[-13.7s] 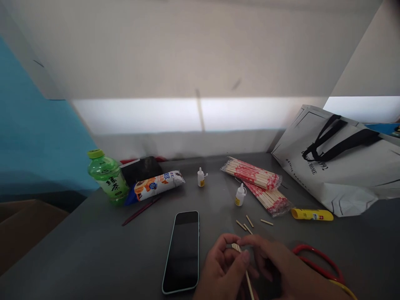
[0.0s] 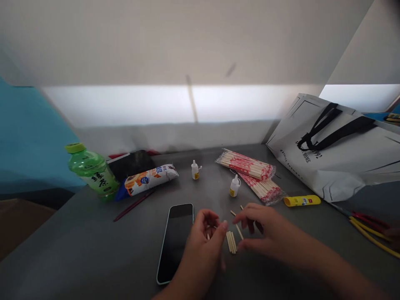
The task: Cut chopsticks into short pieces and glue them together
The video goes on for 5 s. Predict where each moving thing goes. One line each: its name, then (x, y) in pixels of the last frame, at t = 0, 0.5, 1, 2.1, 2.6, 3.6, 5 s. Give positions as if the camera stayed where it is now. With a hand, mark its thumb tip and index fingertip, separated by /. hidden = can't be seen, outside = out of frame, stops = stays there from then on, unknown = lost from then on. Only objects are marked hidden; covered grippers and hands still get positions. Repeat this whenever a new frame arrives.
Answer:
wooden chopstick piece: (239, 232) (236, 239) (236, 240) (236, 239) (238, 240) stops
wooden chopstick piece: (209, 238) (218, 247) (224, 244) (226, 247) (228, 244) stops
left hand: (228, 222)/(218, 220) (217, 236)/(219, 222) (221, 252)/(226, 224) (225, 263)/(234, 237) (228, 257)/(237, 234) (227, 255)/(233, 229) (228, 256)/(236, 231)
right hand: (239, 250)/(234, 230) (240, 256)/(233, 237) (242, 256)/(229, 231) (239, 256)/(235, 238) (239, 256)/(234, 244) (239, 254)/(235, 244) (241, 255)/(242, 246)

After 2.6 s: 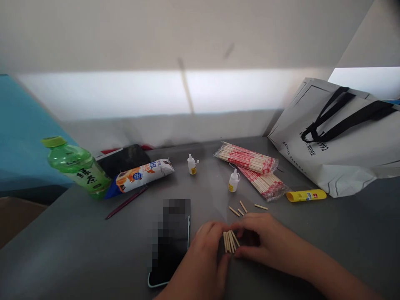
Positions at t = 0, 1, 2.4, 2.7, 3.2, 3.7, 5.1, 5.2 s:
wooden chopstick piece: (236, 238) (237, 238) (237, 238) (237, 237) (238, 237) (229, 225) (238, 239) (237, 239)
left hand: (225, 256)/(234, 232) (224, 253)/(231, 226) (225, 255)/(233, 229) (226, 256)/(235, 231) (228, 258)/(233, 225) (226, 230)/(230, 227) (235, 263)/(232, 234) (235, 263)/(232, 234)
right hand: (236, 255)/(231, 242) (237, 254)/(232, 242) (239, 254)/(240, 245) (239, 256)/(234, 240) (246, 248)/(236, 239) (241, 228)/(235, 232) (249, 246)/(239, 238) (247, 249)/(241, 242)

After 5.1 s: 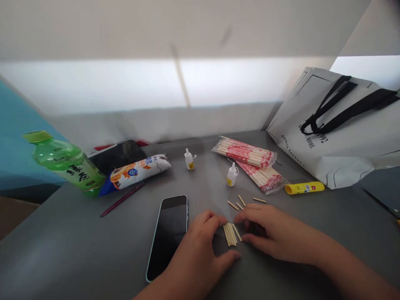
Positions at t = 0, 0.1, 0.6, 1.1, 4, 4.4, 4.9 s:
pair of wooden chopsticks: hidden hidden hidden hidden (235, 205) (232, 202) (275, 181)
red and clear chopstick wrapper: hidden hidden hidden hidden (229, 216) (229, 213) (245, 204)
left hand: (234, 256)/(231, 228) (234, 255)/(231, 228) (234, 257)/(230, 221) (231, 239)/(230, 225) (225, 224)/(227, 243) (225, 222)/(225, 243) (223, 215)/(222, 239)
right hand: (248, 239)/(238, 231) (246, 242)/(240, 236) (253, 237)/(238, 217) (266, 167)/(265, 161) (233, 200)/(223, 215) (243, 188)/(241, 203) (305, 150)/(292, 158)

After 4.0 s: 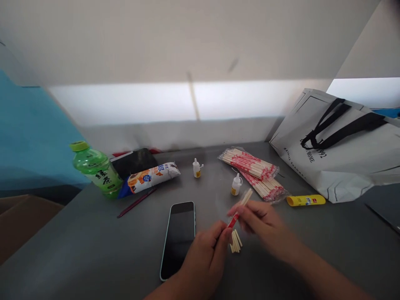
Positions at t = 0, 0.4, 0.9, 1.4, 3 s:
pair of wooden chopsticks: (239, 212) (236, 209) (274, 192) hidden (270, 225)
red and clear chopstick wrapper: (235, 218) (233, 217) (244, 212) (201, 193) (224, 197)
left hand: (230, 229)/(231, 247) (229, 227)/(229, 247) (228, 220)/(227, 243) (216, 207)/(211, 201) (242, 260)/(249, 254)
right hand: (237, 207)/(228, 221) (246, 196)/(244, 210) (299, 166)/(288, 172) unknown

